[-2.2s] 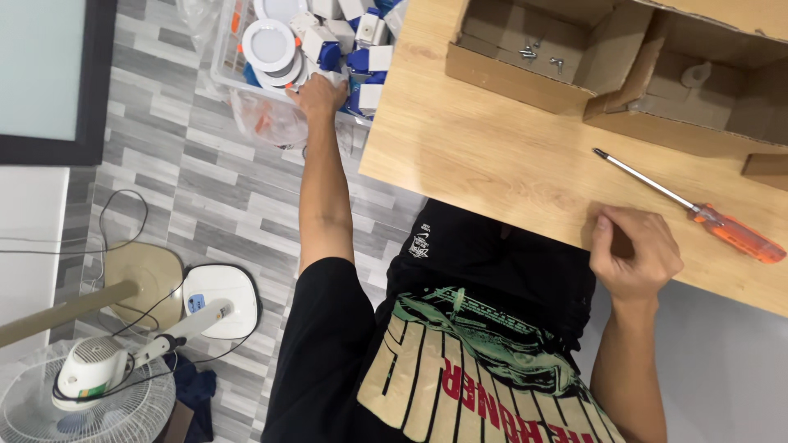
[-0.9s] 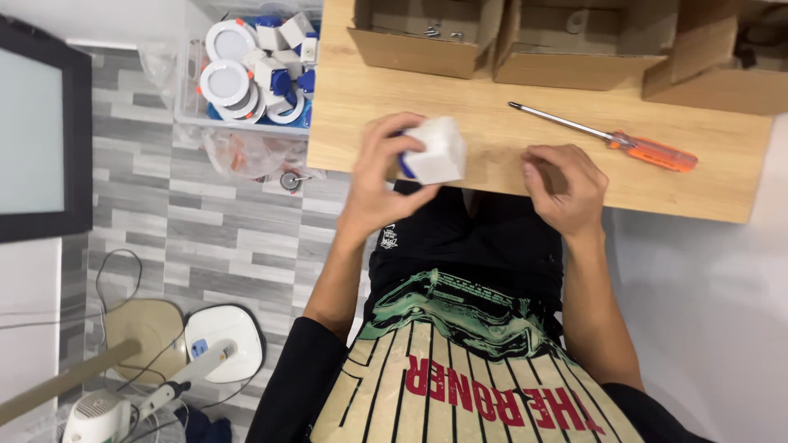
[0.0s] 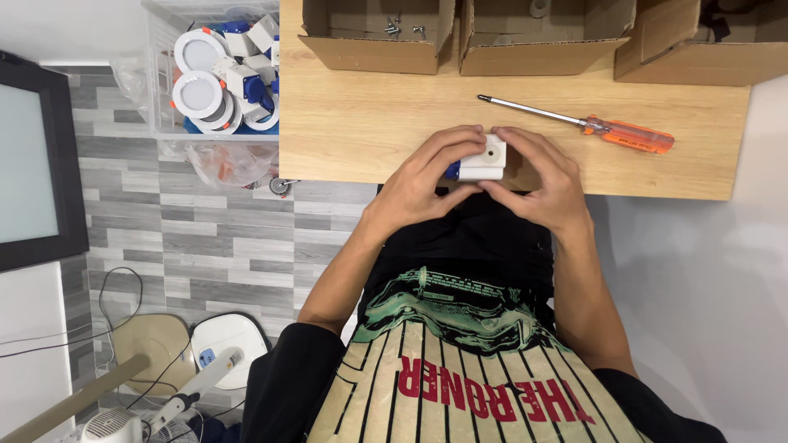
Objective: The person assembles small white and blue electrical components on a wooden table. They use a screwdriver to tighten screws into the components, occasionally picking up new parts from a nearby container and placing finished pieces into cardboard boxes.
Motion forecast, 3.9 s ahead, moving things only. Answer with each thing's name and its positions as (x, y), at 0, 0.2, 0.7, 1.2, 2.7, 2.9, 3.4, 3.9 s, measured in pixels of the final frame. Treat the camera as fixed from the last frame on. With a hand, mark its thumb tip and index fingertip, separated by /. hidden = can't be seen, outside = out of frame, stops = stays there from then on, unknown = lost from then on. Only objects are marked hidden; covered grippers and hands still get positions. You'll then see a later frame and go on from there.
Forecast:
left hand: (485, 185)/(487, 145) (493, 188)/(494, 143) (493, 161)/(501, 148) (498, 167)/(511, 145) (492, 168)/(511, 167) stops

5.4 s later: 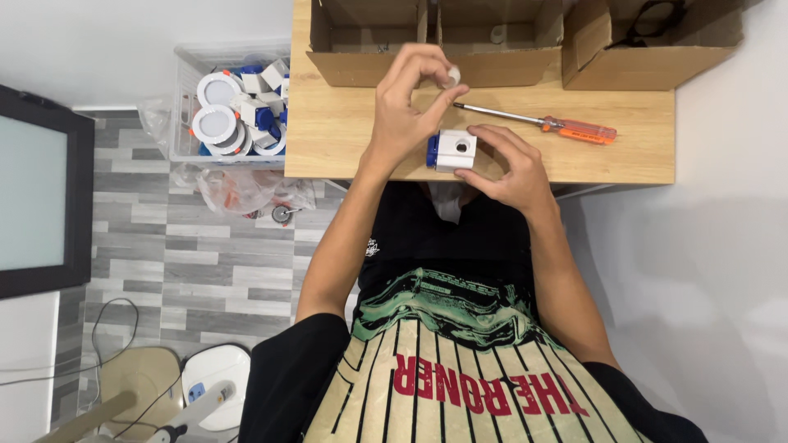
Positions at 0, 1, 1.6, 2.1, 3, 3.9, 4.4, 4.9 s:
white and blue electrical socket: (452, 150) (452, 149) (446, 136) (429, 120) (441, 134) stops
orange-handled screwdriver: (539, 122) (539, 122) (539, 122) (553, 135) (557, 185) (550, 182) (549, 191) (546, 185)
small round white plastic cap: (453, 75) hidden (451, 58) stops
left hand: (465, 85)/(449, 81) (458, 60)/(466, 58) (442, 149)/(453, 149) (425, 148)/(442, 112) (468, 158)/(451, 121) stops
right hand: (457, 170)/(470, 130) (456, 168)/(470, 129) (551, 137)/(571, 107) (575, 145)/(591, 133) (600, 189)/(609, 179) (581, 194)/(586, 174) (588, 180)/(583, 181) (599, 180)/(584, 175)

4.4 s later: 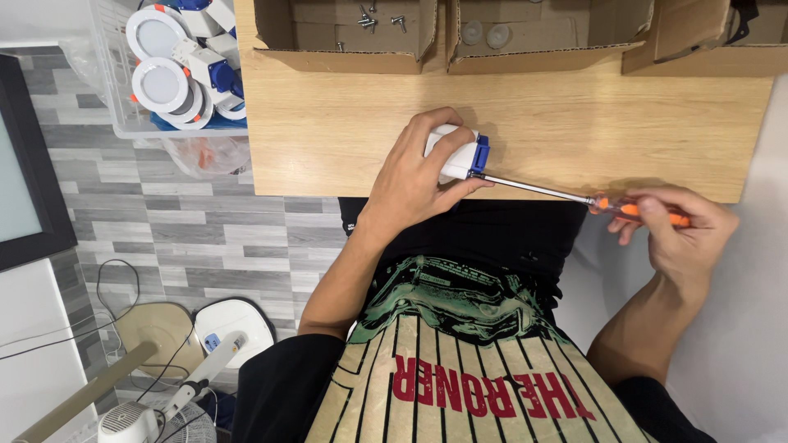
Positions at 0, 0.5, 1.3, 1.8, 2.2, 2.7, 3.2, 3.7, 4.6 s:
left hand: (488, 180)/(469, 135) (492, 182)/(470, 134) (483, 178)/(471, 134) (467, 178)/(472, 134) stops
right hand: (640, 196)/(633, 192) (660, 207)/(636, 187) (638, 204)/(632, 194) (650, 197)/(631, 191) (623, 225)/(654, 210) (636, 210)/(643, 198) (656, 195)/(640, 193) (623, 222)/(658, 196) (640, 198)/(632, 194)

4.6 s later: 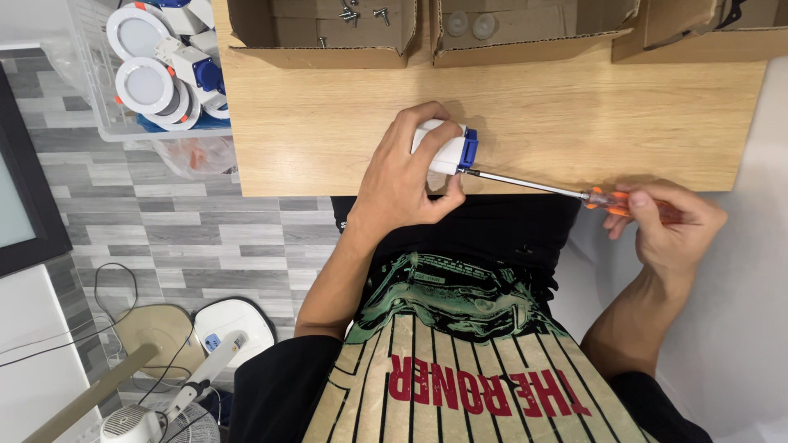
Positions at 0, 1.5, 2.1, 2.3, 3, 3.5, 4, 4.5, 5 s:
orange-handled screwdriver: (579, 196) (606, 198) (612, 195) (613, 195) (630, 178) (628, 180) (596, 189) (588, 189) (586, 193)
small silver screw: (463, 171) (490, 181) (400, 57) outside hidden hidden hidden hidden hidden
left hand: (457, 174)/(457, 129) (479, 182)/(490, 176) (379, 45)/(376, 54) outside/(339, 10) (485, 194)/(461, 125) (482, 168)/(467, 138) (482, 176)/(465, 152) stops
right hand: (632, 189)/(623, 185) (640, 223)/(672, 221) (649, 223)/(681, 223) (648, 224)/(682, 222) (693, 204)/(710, 192) (691, 205)/(711, 194) (655, 206)/(674, 194) (646, 207)/(665, 193) (655, 203)/(645, 189)

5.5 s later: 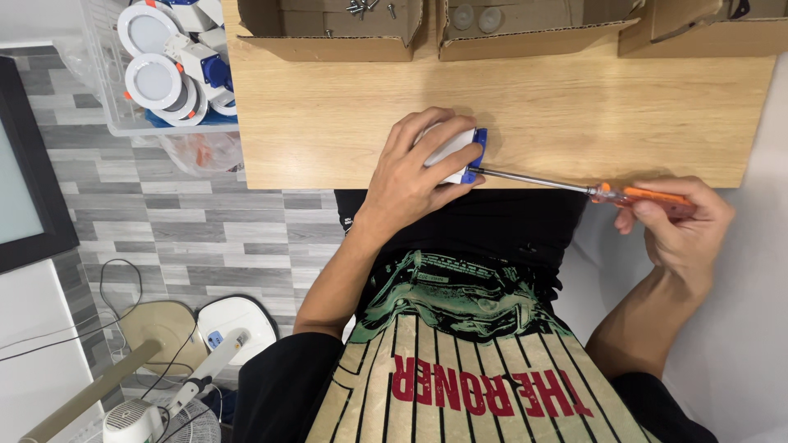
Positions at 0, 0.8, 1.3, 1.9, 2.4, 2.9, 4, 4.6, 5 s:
left hand: (487, 170)/(475, 150) (484, 166)/(474, 149) (483, 167)/(474, 148) (483, 166)/(474, 149) (484, 166)/(475, 149) (484, 169)/(473, 150) (469, 179)/(475, 153) stops
right hand: (636, 203)/(642, 187) (635, 207)/(650, 188) (645, 183)/(637, 188) (645, 184)/(633, 184) (643, 211)/(641, 173) (634, 209)/(657, 188) (635, 200)/(639, 190) (652, 188)/(638, 187) (632, 221)/(658, 202)

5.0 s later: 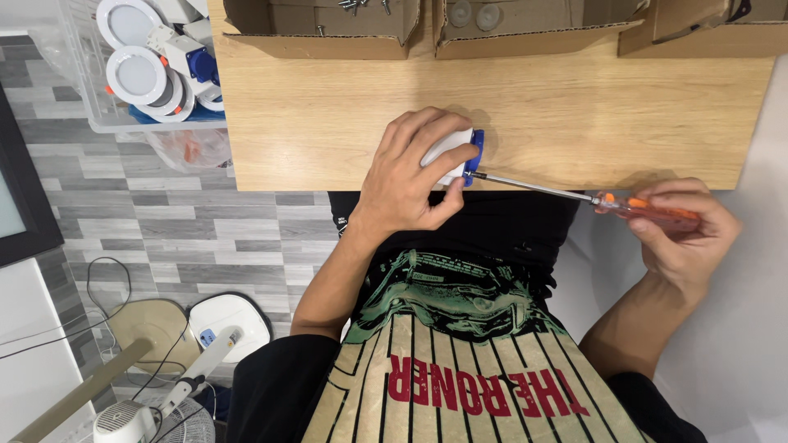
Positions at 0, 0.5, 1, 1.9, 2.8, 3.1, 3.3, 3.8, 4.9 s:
orange-handled screwdriver: (589, 199) (583, 199) (583, 198) (582, 196) (602, 200) (607, 194) (612, 193) (639, 173) (610, 181)
small silver screw: (468, 174) (469, 173) (468, 175) (467, 174) (489, 179) (437, 103) (393, 38) hidden hidden
left hand: (461, 177)/(472, 153) (464, 178)/(473, 153) (462, 176)/(471, 153) (463, 176)/(472, 154) (487, 183)/(484, 177) (455, 149)/(457, 142) (395, 40)/(378, 38) (452, 128)/(423, 101) (491, 177)/(471, 150)
right hand: (628, 221)/(655, 201) (636, 201)/(630, 193) (648, 210)/(631, 190) (627, 208)/(636, 197) (641, 228)/(670, 227) (644, 224)/(677, 223) (649, 221)/(681, 223) (717, 198)/(716, 184) (704, 199)/(690, 186)

